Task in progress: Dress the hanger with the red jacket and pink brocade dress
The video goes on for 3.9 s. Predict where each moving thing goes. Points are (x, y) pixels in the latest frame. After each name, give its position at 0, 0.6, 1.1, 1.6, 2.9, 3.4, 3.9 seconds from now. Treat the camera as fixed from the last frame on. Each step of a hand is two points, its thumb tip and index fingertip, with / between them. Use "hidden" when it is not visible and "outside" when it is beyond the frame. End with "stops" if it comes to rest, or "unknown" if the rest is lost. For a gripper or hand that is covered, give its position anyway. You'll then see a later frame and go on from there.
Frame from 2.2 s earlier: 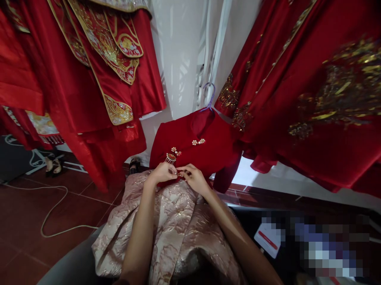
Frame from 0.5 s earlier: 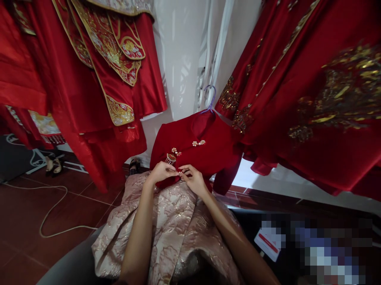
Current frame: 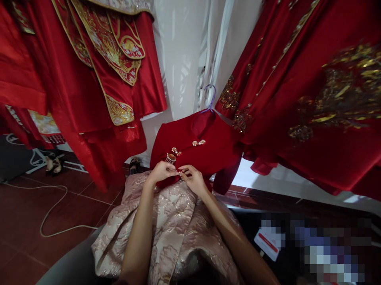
right hand: (182, 174)/(179, 170) (179, 173)/(179, 169) (179, 173)/(177, 169) (195, 183)/(191, 179) unknown

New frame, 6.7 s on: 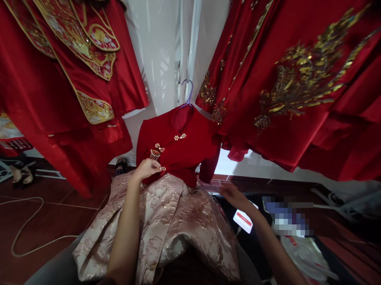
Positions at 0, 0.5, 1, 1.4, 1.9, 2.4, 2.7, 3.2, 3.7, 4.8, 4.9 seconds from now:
red velvet jacket: (178, 150) (177, 147) (176, 148) (177, 148) (177, 148) (177, 147) (175, 147) (178, 148) (181, 148) (179, 121) (180, 123)
left hand: (162, 171)/(162, 171) (161, 171)/(161, 168) (162, 171)/(161, 169) (163, 171)/(162, 169) (163, 170)/(162, 169) (166, 165)/(166, 162) (159, 151)/(163, 149) (172, 147)/(173, 148) (184, 140)/(182, 138) (147, 123)/(147, 114) unknown
right hand: (219, 191)/(218, 190) (167, 161)/(165, 161) (169, 166)/(168, 165) (169, 166)/(168, 166) (170, 167)/(168, 166) (168, 172)/(170, 171) (171, 172)/(174, 176) (171, 171)/(174, 177) (168, 173)/(173, 174) (202, 124)/(211, 124) (203, 122)/(212, 121)

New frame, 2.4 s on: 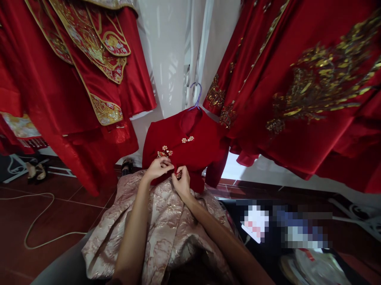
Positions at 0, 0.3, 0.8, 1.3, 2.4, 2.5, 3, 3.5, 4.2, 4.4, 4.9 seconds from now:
red velvet jacket: (186, 150) (185, 151) (187, 152) (190, 152) (189, 125) (188, 126) (193, 144) (191, 150) stops
pink brocade dress: (167, 222) (167, 222) (167, 222) (167, 222) (167, 222) (167, 222) (172, 206) (173, 205) (171, 211) stops
left hand: (173, 168)/(173, 165) (166, 154)/(170, 152) (179, 150)/(180, 151) (192, 143)/(190, 141) (155, 126)/(155, 116) unknown
right hand: (175, 175)/(177, 174) (178, 175)/(181, 179) (178, 174)/(181, 180) (175, 176)/(180, 177) (210, 127)/(219, 127) (211, 125)/(221, 124) (221, 124)/(227, 133) (225, 126)/(223, 128) (226, 154)/(226, 156) (225, 151)/(224, 154) (234, 135)/(231, 139)

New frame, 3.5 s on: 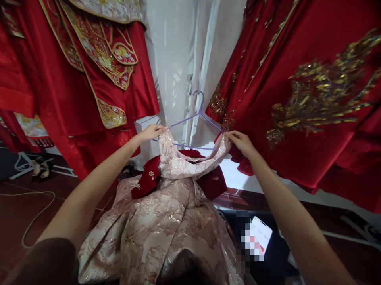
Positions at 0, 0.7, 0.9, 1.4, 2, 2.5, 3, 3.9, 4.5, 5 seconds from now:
left hand: (168, 129)/(165, 136) (167, 149)/(162, 154) (190, 148)/(187, 151) (191, 154)/(189, 157) (178, 151)/(178, 156) (177, 149)/(177, 154) (180, 152)/(180, 157) (177, 148)/(177, 152) (183, 144)/(185, 147) (150, 136)/(151, 141)
right hand: (226, 134)/(224, 136) (227, 162)/(227, 164) (225, 159)/(225, 162) (235, 144)/(232, 147) (240, 144)/(240, 147) (241, 147)/(240, 150) unknown

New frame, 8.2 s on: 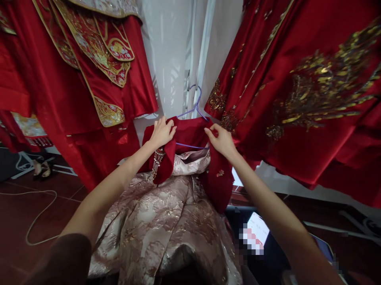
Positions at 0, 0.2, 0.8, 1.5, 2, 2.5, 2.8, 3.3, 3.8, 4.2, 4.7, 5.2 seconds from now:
red velvet jacket: (189, 138) (185, 140) (183, 148) (184, 154) (185, 155) (185, 156) (185, 156) (186, 155) (187, 153) (190, 150) stops
left hand: (177, 129)/(174, 128) (177, 132)/(175, 129) (179, 138)/(177, 139) (180, 148)/(179, 147) (182, 150)/(181, 150) (181, 151)/(181, 151) (180, 152)/(180, 153) (169, 155)/(174, 150) (168, 159)/(164, 155) (166, 157)/(166, 155) stops
right hand: (204, 129)/(209, 135) (185, 126)/(189, 132) (183, 144)/(185, 140) (184, 146)/(183, 140) (186, 146)/(182, 138) (185, 148)/(182, 139) (184, 149)/(180, 138) (200, 163)/(203, 146) (198, 155)/(200, 146) (170, 161)/(171, 151) (170, 156)/(171, 150) (170, 156)/(171, 151)

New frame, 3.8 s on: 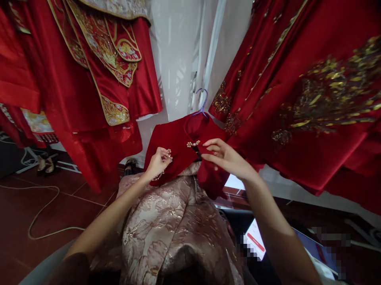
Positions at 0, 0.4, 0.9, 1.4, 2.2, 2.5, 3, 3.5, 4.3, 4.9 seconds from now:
left hand: (172, 159)/(168, 154) (170, 157)/(170, 155) (172, 158)/(172, 155) (171, 158)/(171, 157) (164, 174)/(156, 158) (170, 174)/(161, 158) (166, 177)/(160, 173) (167, 178)/(165, 173) stops
right hand: (204, 156)/(206, 147) (175, 161)/(175, 151) (174, 156)/(175, 150) (175, 156)/(175, 151) (186, 174)/(186, 171) (184, 182)/(186, 176) (174, 182)/(178, 179) (171, 175)/(171, 175) stops

